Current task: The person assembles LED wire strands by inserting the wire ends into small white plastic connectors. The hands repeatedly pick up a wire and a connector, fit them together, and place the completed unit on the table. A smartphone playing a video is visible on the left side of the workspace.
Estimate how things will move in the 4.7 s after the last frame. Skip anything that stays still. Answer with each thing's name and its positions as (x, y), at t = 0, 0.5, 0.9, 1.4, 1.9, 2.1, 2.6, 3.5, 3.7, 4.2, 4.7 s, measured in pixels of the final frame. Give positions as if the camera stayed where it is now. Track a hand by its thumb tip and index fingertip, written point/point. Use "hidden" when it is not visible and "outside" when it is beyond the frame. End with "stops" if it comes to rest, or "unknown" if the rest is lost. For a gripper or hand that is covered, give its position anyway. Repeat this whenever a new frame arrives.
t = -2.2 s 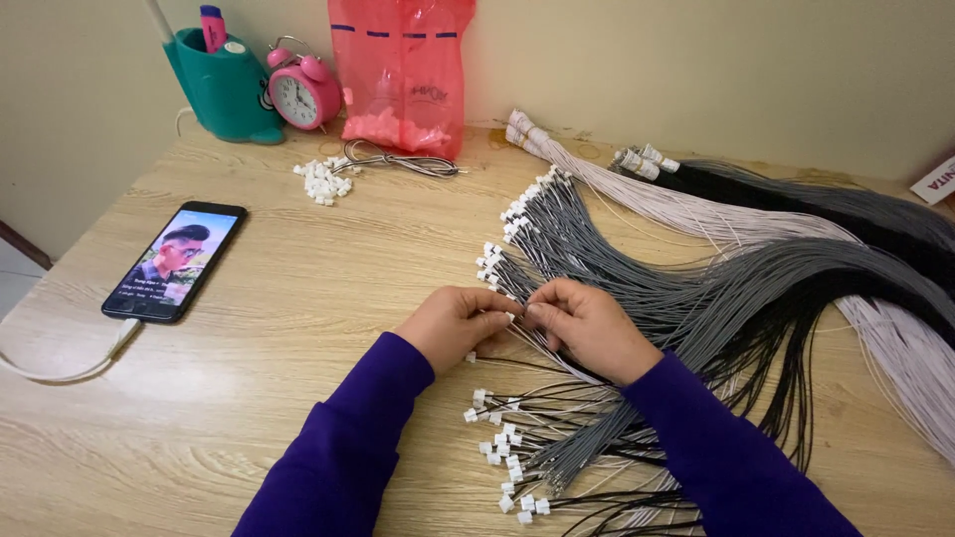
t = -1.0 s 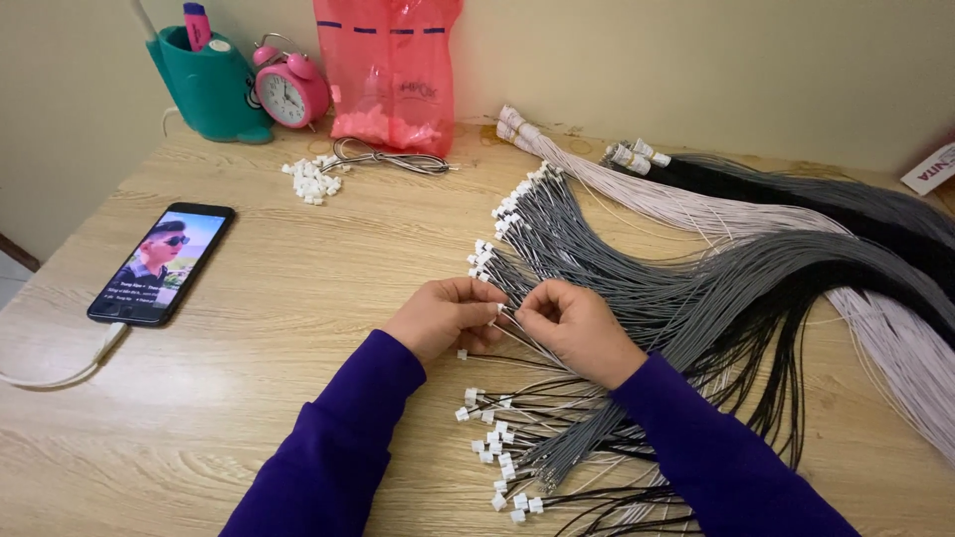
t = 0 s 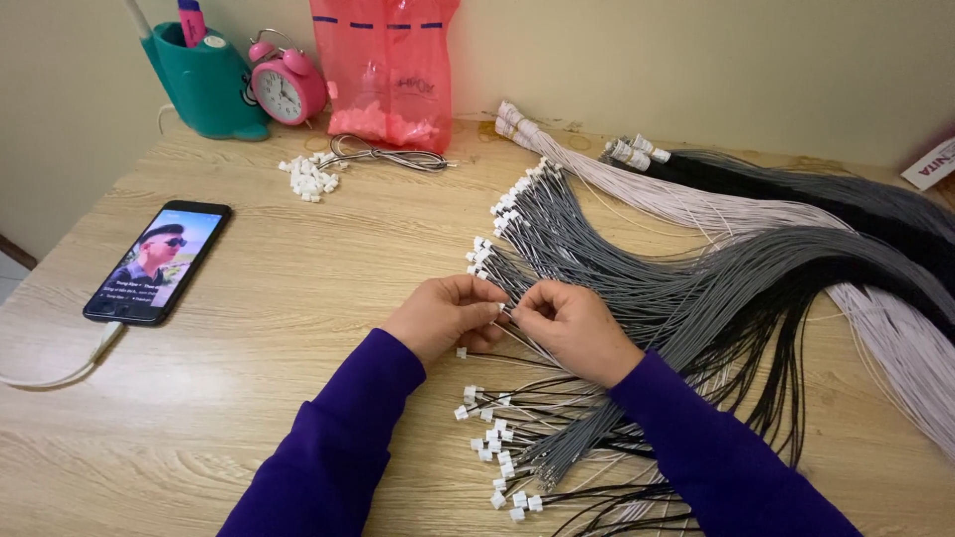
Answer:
white connector with wires: (501, 307) (503, 303) (518, 283) hidden hidden hidden hidden hidden hidden hidden hidden
bundle of loose gray wires: (686, 334) (686, 334) (686, 334) (644, 341) (650, 335) (660, 333) (673, 332) stops
right hand: (521, 319)/(522, 323) (520, 306)/(518, 310) (547, 286)/(550, 292) (572, 417)/(563, 412) (580, 428)/(575, 429) (586, 422)/(582, 424) (515, 314)/(510, 313) stops

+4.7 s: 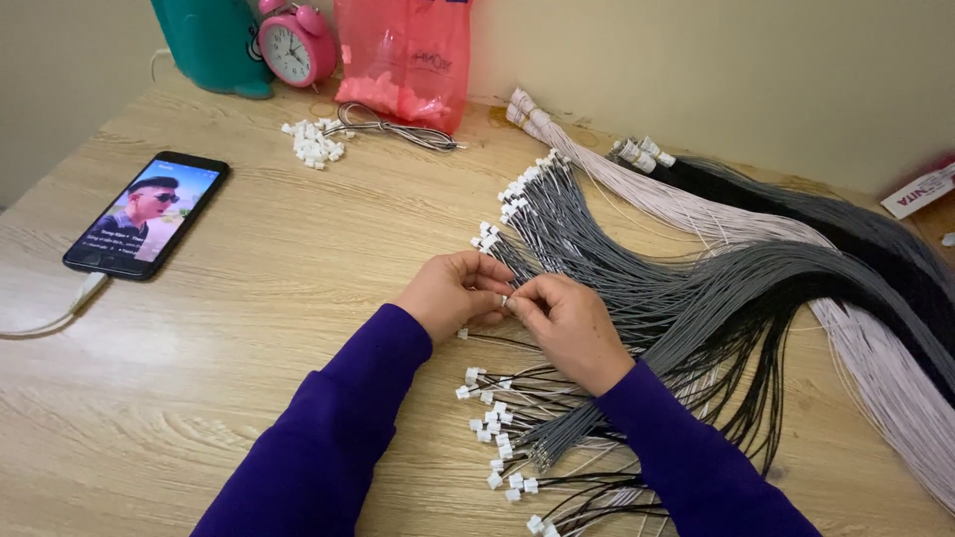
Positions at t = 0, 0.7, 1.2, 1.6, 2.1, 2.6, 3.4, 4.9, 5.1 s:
white connector with wires: (463, 333) (463, 333) (497, 283) (502, 281) stops
left hand: (500, 303)/(509, 277) (504, 274)/(513, 264) (512, 297)/(519, 288) (518, 293)/(520, 280) (505, 283)/(511, 270) (500, 276)/(511, 276) stops
right hand: (518, 300)/(514, 304) (513, 337)/(525, 333) (538, 328)/(543, 328) (538, 402)/(549, 402) (556, 335)/(548, 331) (528, 290)/(523, 296) (525, 295)/(524, 298) stops

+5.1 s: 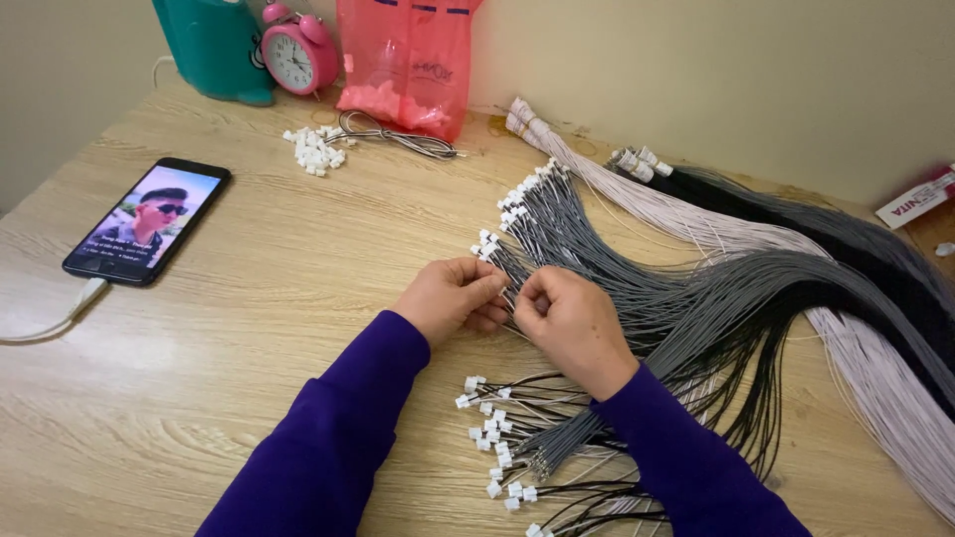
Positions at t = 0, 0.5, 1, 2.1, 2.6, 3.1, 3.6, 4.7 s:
left hand: (502, 282)/(505, 283) (503, 285)/(506, 286) (507, 282)/(516, 273) (516, 303)/(527, 286) (517, 297)/(527, 292) (506, 298)/(519, 286) stops
right hand: (520, 301)/(524, 307) (516, 295)/(518, 303) (522, 391)/(527, 377) (554, 448)/(557, 428) (563, 456)/(554, 432) (562, 349)/(558, 352) (535, 299)/(530, 306) (536, 299)/(534, 306)

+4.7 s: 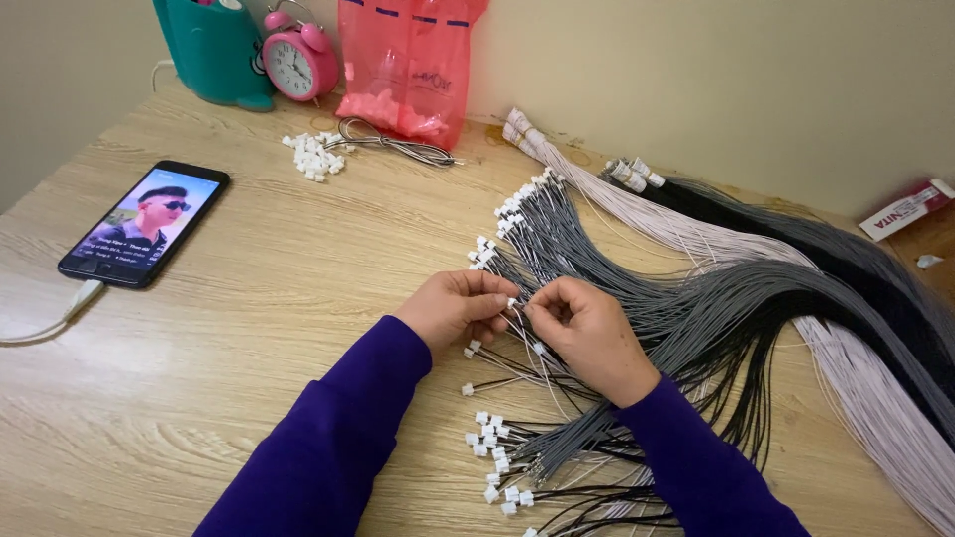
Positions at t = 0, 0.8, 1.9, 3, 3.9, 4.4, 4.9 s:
white connector with wires: (539, 348) (539, 348) (534, 353) (532, 349) (506, 308) (511, 313) (512, 302)
right hand: (534, 305)/(532, 312) (529, 311)/(531, 319) (541, 366)/(552, 355) (546, 394)/(568, 396) (549, 422)/(559, 419) (557, 436)/(570, 433) (536, 307)/(529, 308)

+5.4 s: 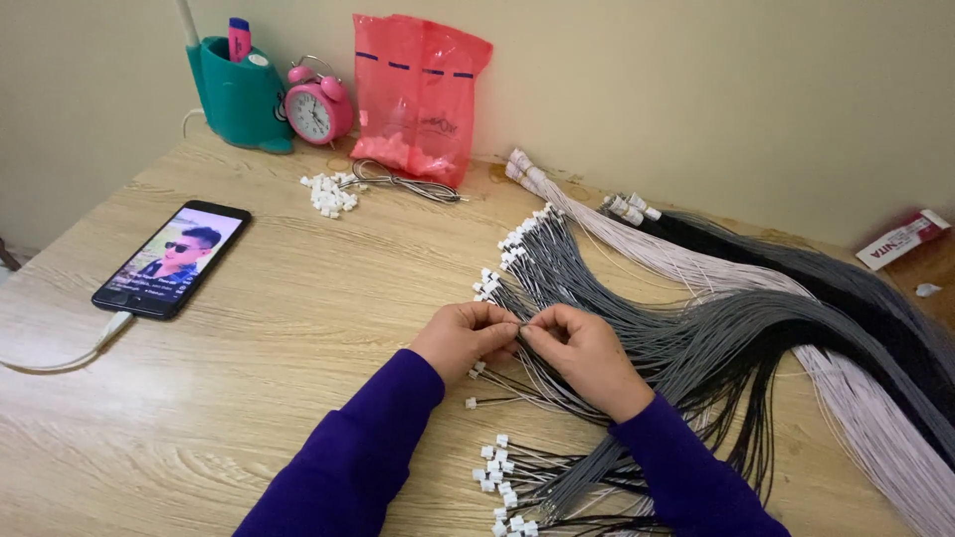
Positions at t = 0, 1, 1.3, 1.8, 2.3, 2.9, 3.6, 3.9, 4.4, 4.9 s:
white connector with wires: (519, 331) (513, 326) (512, 324) (510, 326) (514, 325) (495, 341) hidden hidden hidden hidden
white connector with wires: (479, 365) (479, 365) (479, 365) (479, 365) (479, 365) (479, 365) (502, 337) (510, 330) stops
left hand: (514, 331)/(517, 323) (509, 329)/(512, 307) (510, 331)/(513, 307) (511, 333)/(514, 310) (511, 331)/(512, 310) (475, 320)/(477, 306) (505, 350)/(513, 332) (501, 330)/(514, 318) stops
right hand: (530, 330)/(527, 331) (528, 331)/(530, 333) (531, 332)/(534, 337) (528, 333)/(532, 339) (528, 328)/(525, 330) (515, 346)/(513, 343) (524, 336)/(519, 338) (531, 323)/(523, 325) (525, 343)/(522, 343) (522, 343)/(522, 345)

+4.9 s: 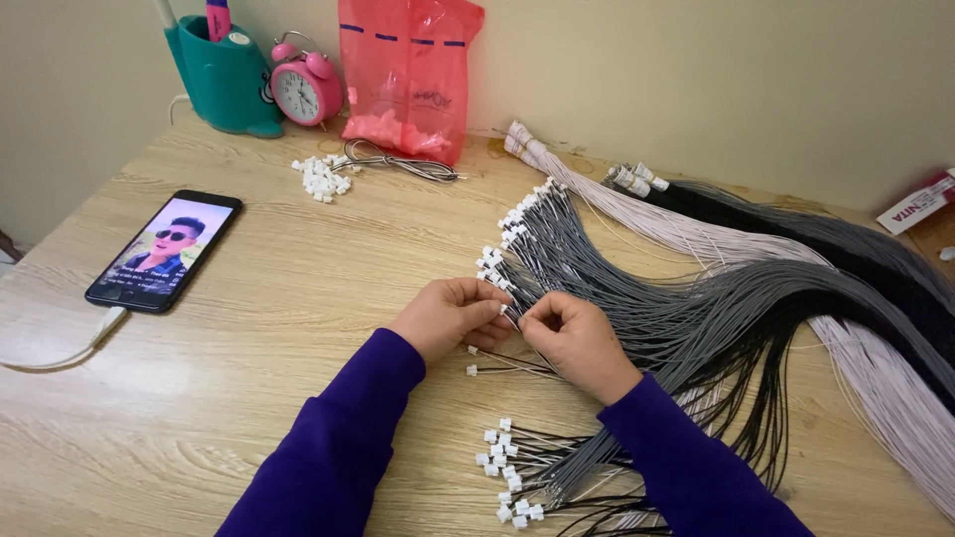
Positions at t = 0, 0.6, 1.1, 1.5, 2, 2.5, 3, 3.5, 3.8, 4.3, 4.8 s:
white connector with wires: (472, 351) (472, 351) (490, 341) (503, 335) (504, 327) (501, 315) (503, 314) (506, 312) (509, 316) (511, 333) (495, 322)
left hand: (500, 307)/(509, 302) (503, 311)/(510, 306) (485, 346)/(483, 319) (498, 336)/(506, 327) (507, 322)/(514, 313) (500, 309)/(516, 305) (503, 310)/(515, 307) (503, 311)/(512, 303) (507, 312)/(515, 307) (516, 333)/(499, 327) (470, 374)/(473, 363)
right hand: (523, 325)/(523, 326) (522, 325)/(519, 327) (536, 310)/(531, 308) (542, 401)/(539, 405) (553, 456)/(566, 455) (527, 310)/(525, 309) (523, 319)/(522, 319) (524, 316)/(521, 325) (521, 316)/(520, 325) (541, 473)/(546, 464) (552, 453)/(566, 457)

